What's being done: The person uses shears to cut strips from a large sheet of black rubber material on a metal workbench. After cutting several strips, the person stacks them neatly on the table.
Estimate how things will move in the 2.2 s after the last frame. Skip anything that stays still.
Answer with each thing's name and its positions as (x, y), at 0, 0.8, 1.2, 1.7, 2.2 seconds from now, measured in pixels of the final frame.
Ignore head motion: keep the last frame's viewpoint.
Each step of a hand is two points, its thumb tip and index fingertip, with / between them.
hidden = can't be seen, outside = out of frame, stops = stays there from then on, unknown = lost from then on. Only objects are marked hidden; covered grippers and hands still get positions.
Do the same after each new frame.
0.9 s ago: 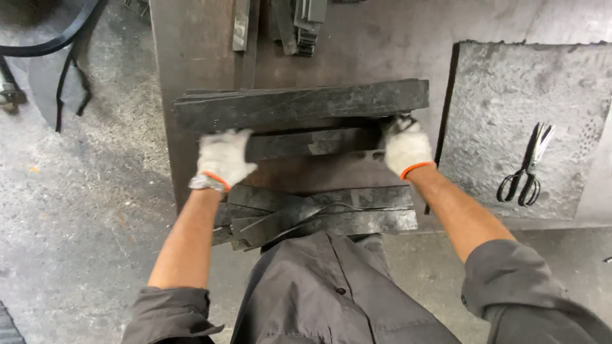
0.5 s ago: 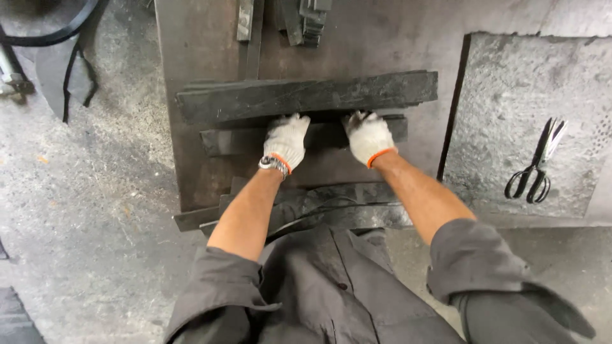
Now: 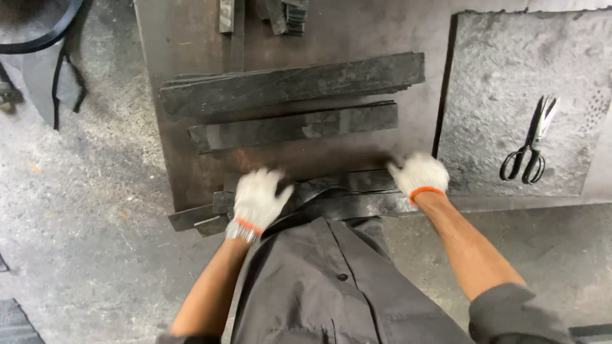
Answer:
black rubber strip: (333, 184) (374, 196) (354, 210) (350, 210) (351, 216)
left hand: (292, 187)/(282, 168) (314, 214)/(306, 181) (329, 233)/(328, 205) (330, 230)/(326, 202) (327, 230)/(324, 201)
right hand: (384, 165)/(404, 162) (437, 185)/(449, 180) (412, 198)/(427, 201) (410, 195)/(428, 201) (401, 212)/(427, 214)

